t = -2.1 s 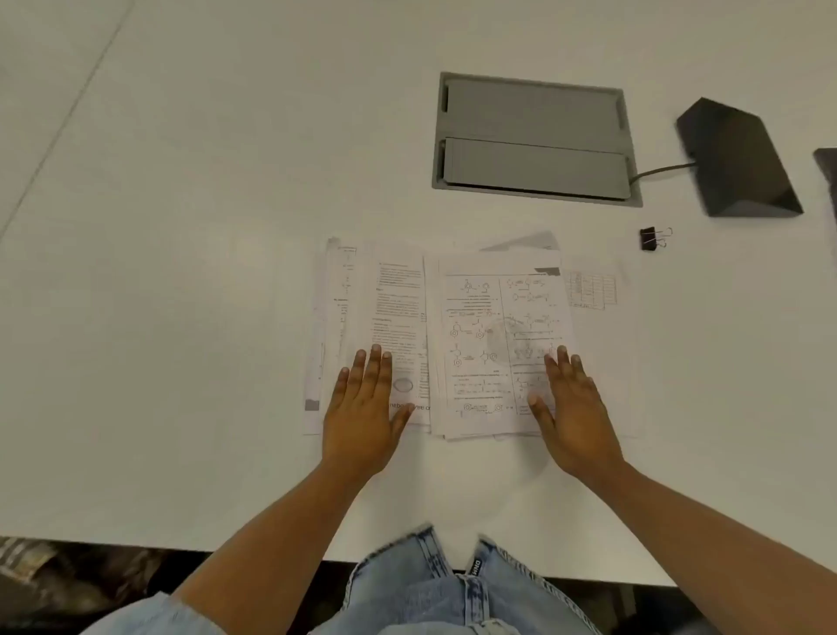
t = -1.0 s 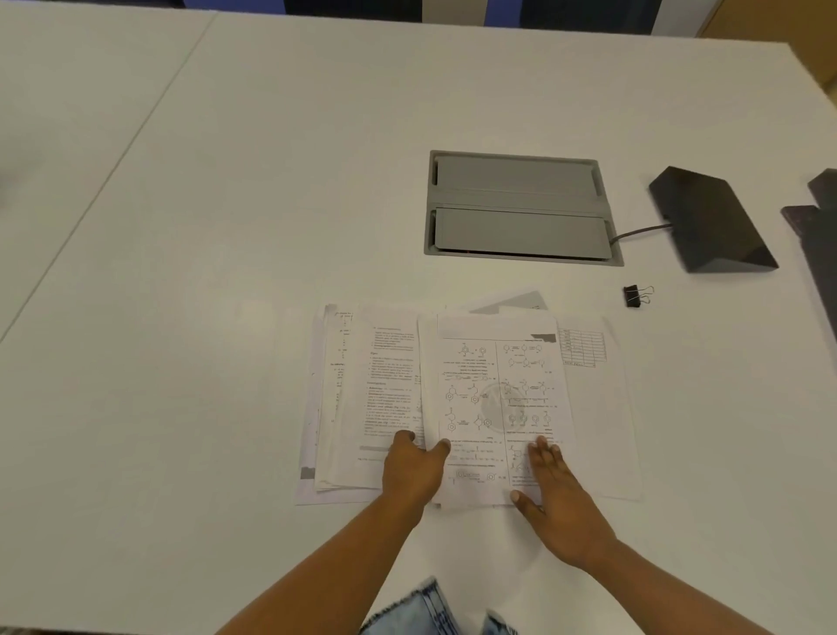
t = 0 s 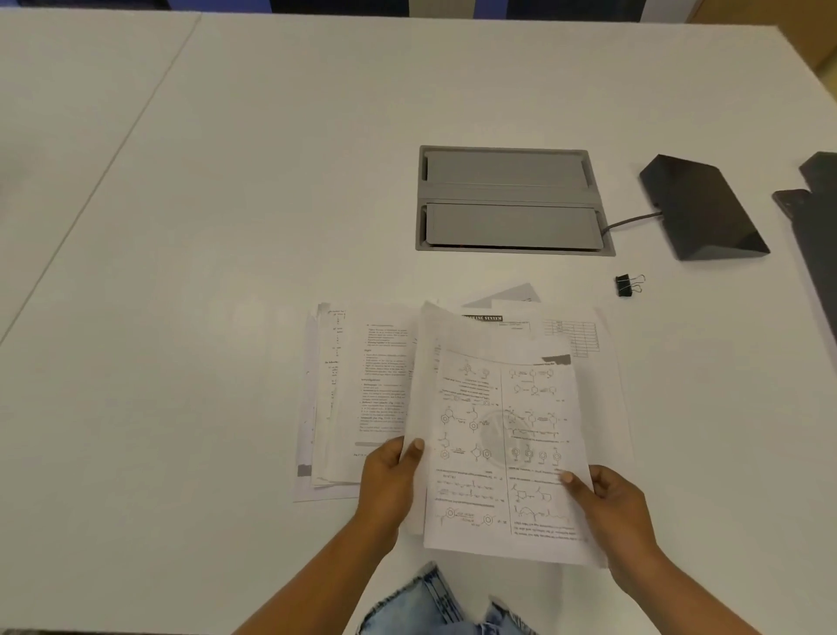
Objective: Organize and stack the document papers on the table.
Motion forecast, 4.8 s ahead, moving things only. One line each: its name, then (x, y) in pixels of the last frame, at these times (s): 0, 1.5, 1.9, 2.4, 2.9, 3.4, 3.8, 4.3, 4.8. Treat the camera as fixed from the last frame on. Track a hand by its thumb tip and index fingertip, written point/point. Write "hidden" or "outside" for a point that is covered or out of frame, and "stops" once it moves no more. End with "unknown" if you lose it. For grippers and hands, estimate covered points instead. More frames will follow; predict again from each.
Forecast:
papers with chemistry diagrams: (502, 443) (550, 441) (533, 432) (548, 442) (550, 445) (548, 449) (547, 446) (515, 440) (562, 376)
papers with eye illustrations: (379, 390) (379, 390) (379, 390) (379, 390) (386, 395) (393, 400) (380, 379) (330, 353) (466, 407)
left hand: (418, 441)/(431, 440) (424, 435)/(436, 422) (442, 446)/(460, 435) (388, 436)/(351, 424) (378, 441)/(333, 431) (400, 428)/(383, 418) (336, 383)/(338, 386) (253, 376)/(275, 381) (394, 390)/(403, 381)
right hand: (561, 473)/(564, 478) (590, 479)/(583, 460) (577, 453)/(571, 429) (596, 465)/(589, 451) (597, 464)/(592, 454) (597, 462)/(594, 451) (596, 459)/(589, 445) (568, 444)/(558, 430) (537, 419)/(522, 406)

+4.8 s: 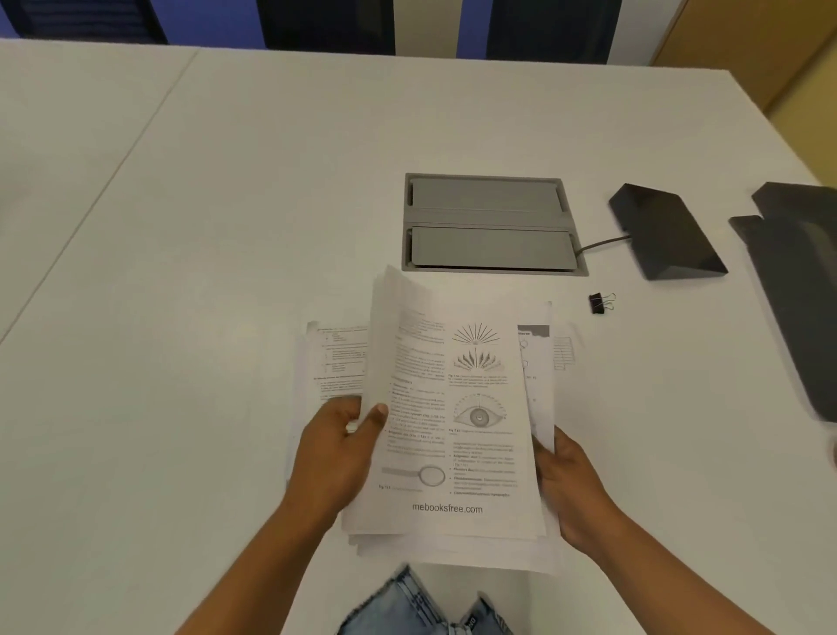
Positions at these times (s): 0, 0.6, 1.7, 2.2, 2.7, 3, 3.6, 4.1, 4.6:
papers with chemistry diagrams: (536, 386) (583, 317) hidden hidden hidden hidden hidden hidden hidden
papers with eye illustrations: (445, 412) (471, 351) (426, 411) (355, 429) (357, 442) (336, 431) (324, 433) (305, 358) hidden
Banking System papers: (433, 377) (433, 377) (433, 377) (433, 377) (490, 409) (517, 415) (558, 380) (448, 381) (429, 383)
left hand: (380, 400)/(388, 393) (405, 389)/(407, 364) (375, 422)/(376, 407) (306, 445)/(311, 439) (308, 453)/(311, 445) (289, 437)/(292, 429) (281, 443)/(284, 439) (329, 414)/(341, 405) (379, 403)/(379, 382)
right hand: (514, 427)/(500, 415) (516, 387)/(505, 367) (503, 419)/(493, 408) (509, 475)/(550, 449) (534, 471)/(539, 470) (567, 476)/(563, 477) (590, 464)/(590, 453) (526, 459)/(520, 438) (502, 443)/(496, 416)

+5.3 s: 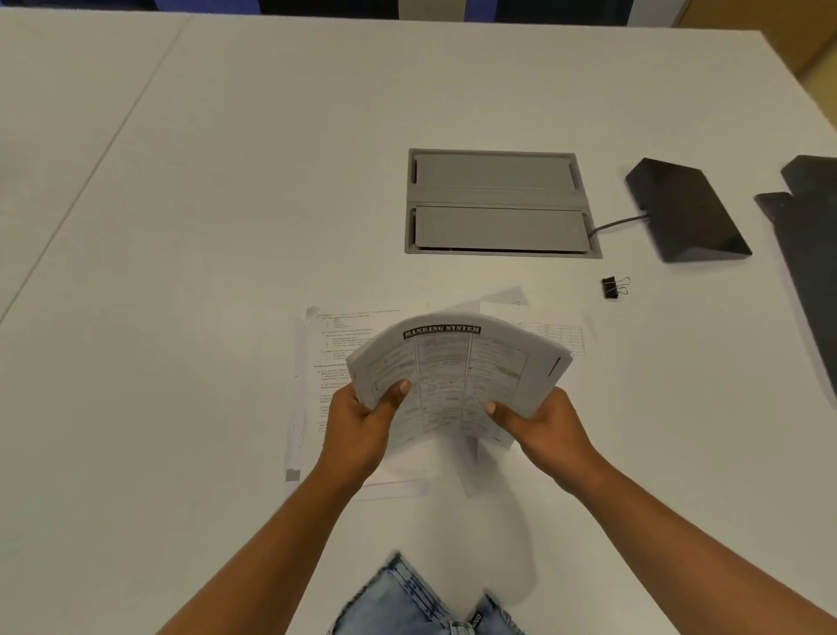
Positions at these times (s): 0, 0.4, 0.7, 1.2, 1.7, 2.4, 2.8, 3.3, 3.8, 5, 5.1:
Banking System papers: (455, 377) (460, 399) (420, 421) (358, 416) (355, 426) (348, 424) (352, 416) (352, 401) (360, 426) hidden hidden
mostly blank papers with a table: (569, 340) (569, 340) (569, 340) (558, 393) (510, 408) (501, 399) (523, 390) (591, 372) (568, 408) (627, 390) (630, 391)
left hand: (407, 378)/(404, 360) (403, 390)/(404, 371) (365, 416)/(373, 403) (310, 425)/(317, 409) (311, 429)/(319, 414) (303, 432)/(310, 418) (309, 424)/(314, 410) (310, 406)/(312, 393) (356, 414)/(360, 403) (433, 376)/(433, 360) (439, 380)/(445, 365)
right hand: (486, 396)/(490, 368) (516, 385)/(499, 372) (549, 387)/(544, 385) (574, 446)/(613, 440) (554, 455)/(587, 436) (533, 438)/(585, 418) (579, 423)/(594, 432) (635, 428)/(638, 418) (597, 442)/(597, 428) (533, 386)/(541, 353) (535, 378)/(542, 345)

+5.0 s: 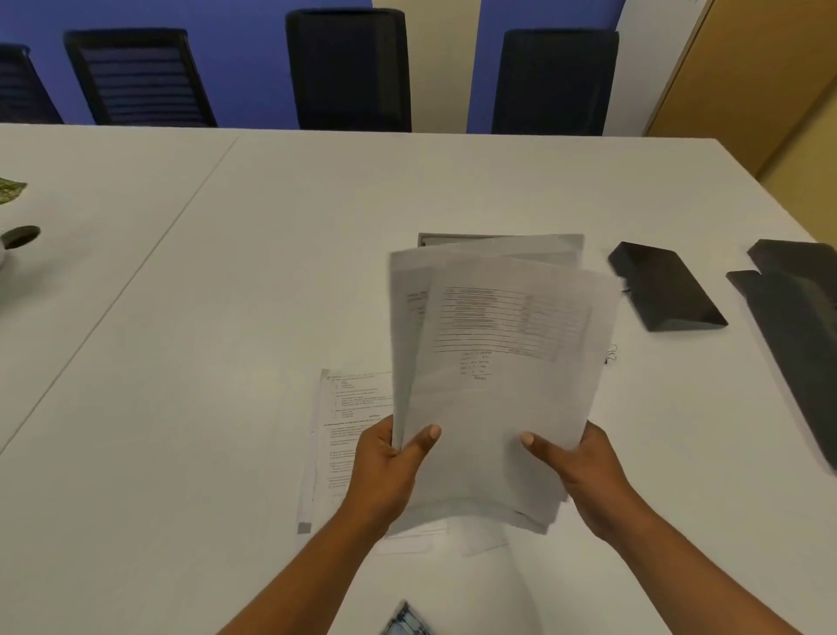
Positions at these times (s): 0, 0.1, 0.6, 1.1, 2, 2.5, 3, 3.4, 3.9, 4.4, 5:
mostly blank papers with a table: (504, 386) (519, 390) (494, 440) (487, 463) (529, 485) (543, 482) (548, 491) (560, 499) (572, 495) (572, 466) hidden
papers with text paragraphs: (356, 426) (356, 426) (356, 426) (356, 426) (356, 426) (361, 463) (378, 470) (396, 481) (362, 452) (440, 463) (459, 465)
left hand: (436, 425)/(436, 411) (441, 429)/(446, 416) (442, 436)/(440, 418) (426, 425)/(415, 400) (364, 517)/(315, 526) (365, 531)/(346, 520) (363, 512)/(365, 505) (396, 508)/(378, 509) (327, 485)/(324, 476) (379, 486)/(374, 461) (419, 478)/(419, 455)
right hand: (521, 435)/(529, 407) (524, 429)/(531, 402) (519, 456)/(529, 419) (540, 479)/(531, 469) (571, 513)/(563, 501) (584, 515)/(576, 504) (592, 517)/(585, 507) (608, 527)/(600, 515) (621, 528)/(613, 512) (545, 494)/(539, 481) (555, 449)/(519, 454)

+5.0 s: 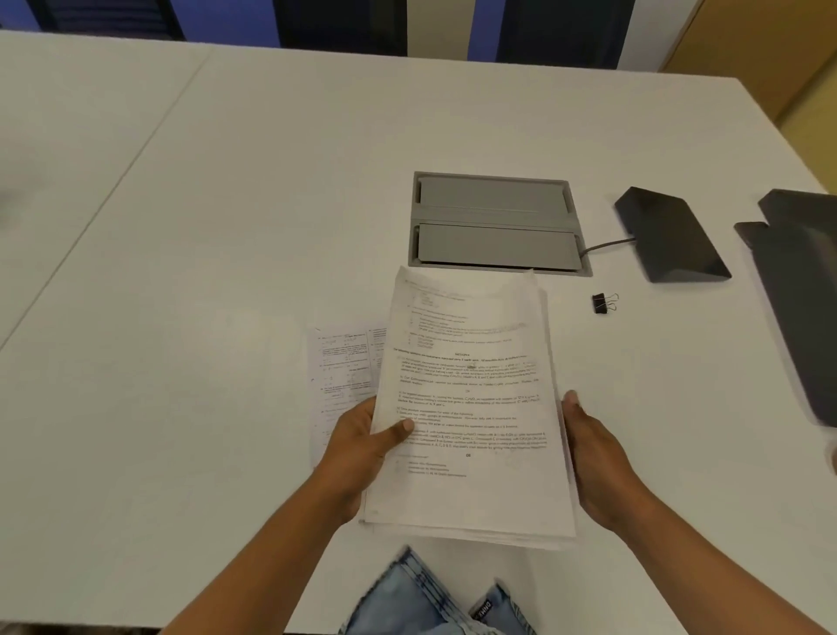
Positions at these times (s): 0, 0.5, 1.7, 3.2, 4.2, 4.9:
papers with text paragraphs: (468, 403) (476, 407) (542, 438) hidden hidden hidden
two-column question sheet: (347, 377) (347, 377) (320, 366) (456, 384) (390, 415) (374, 422)
papers with a grid table and script text: (452, 358) (452, 358) (452, 358) hidden (514, 377) (559, 367)
left hand: (415, 422)/(415, 399) (400, 407)/(397, 399) (269, 425)/(272, 415) (411, 404)/(411, 392) (354, 442)/(352, 433) (336, 444)/(333, 439)
right hand: (558, 394)/(520, 398) (543, 434)/(535, 418) (597, 470)/(595, 449) (536, 392)/(513, 393) (566, 421)/(580, 421) (611, 437)/(608, 427)

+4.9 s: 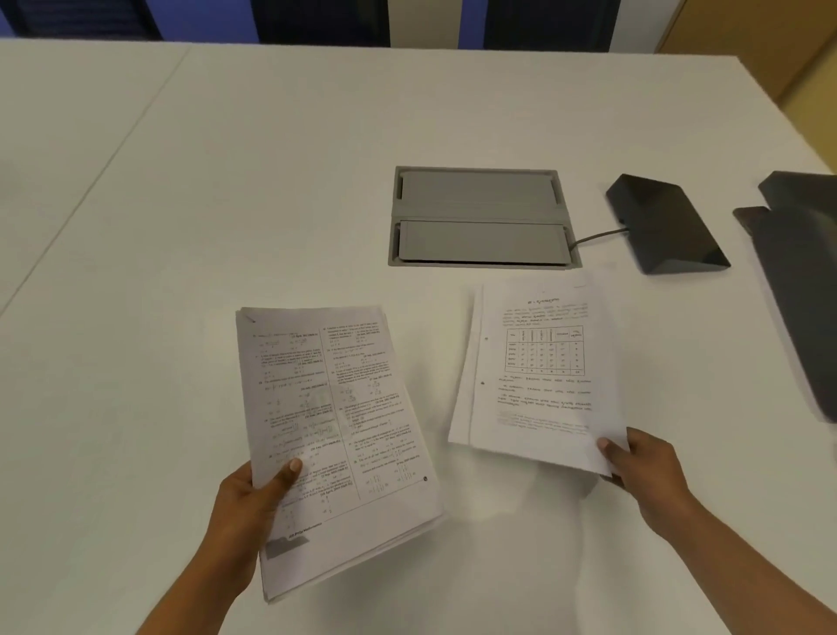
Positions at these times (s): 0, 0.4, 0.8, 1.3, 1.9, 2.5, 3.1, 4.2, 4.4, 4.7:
papers with a grid table and script text: (544, 369) (503, 379) (439, 415) (452, 353) (467, 371) (465, 374) (474, 375) (470, 362) (453, 353) (463, 391)
left hand: (300, 461)/(300, 455) (344, 464)/(347, 455) (370, 423)/(393, 419) (396, 389)/(399, 373) (420, 368)/(404, 335) (372, 325)/(415, 326) (427, 375)/(420, 345) (423, 401)/(418, 380) (409, 405)/(408, 381) (390, 345)/(397, 333)
right hand: (601, 443)/(598, 432) (569, 472)/(552, 454) (512, 451)/(502, 424) (508, 424)/(503, 396) (497, 365)/(509, 335) (556, 322)/(527, 324) (500, 385)/(505, 354) (470, 401)/(471, 373) (476, 403)/(473, 385) (489, 439)/(486, 424)

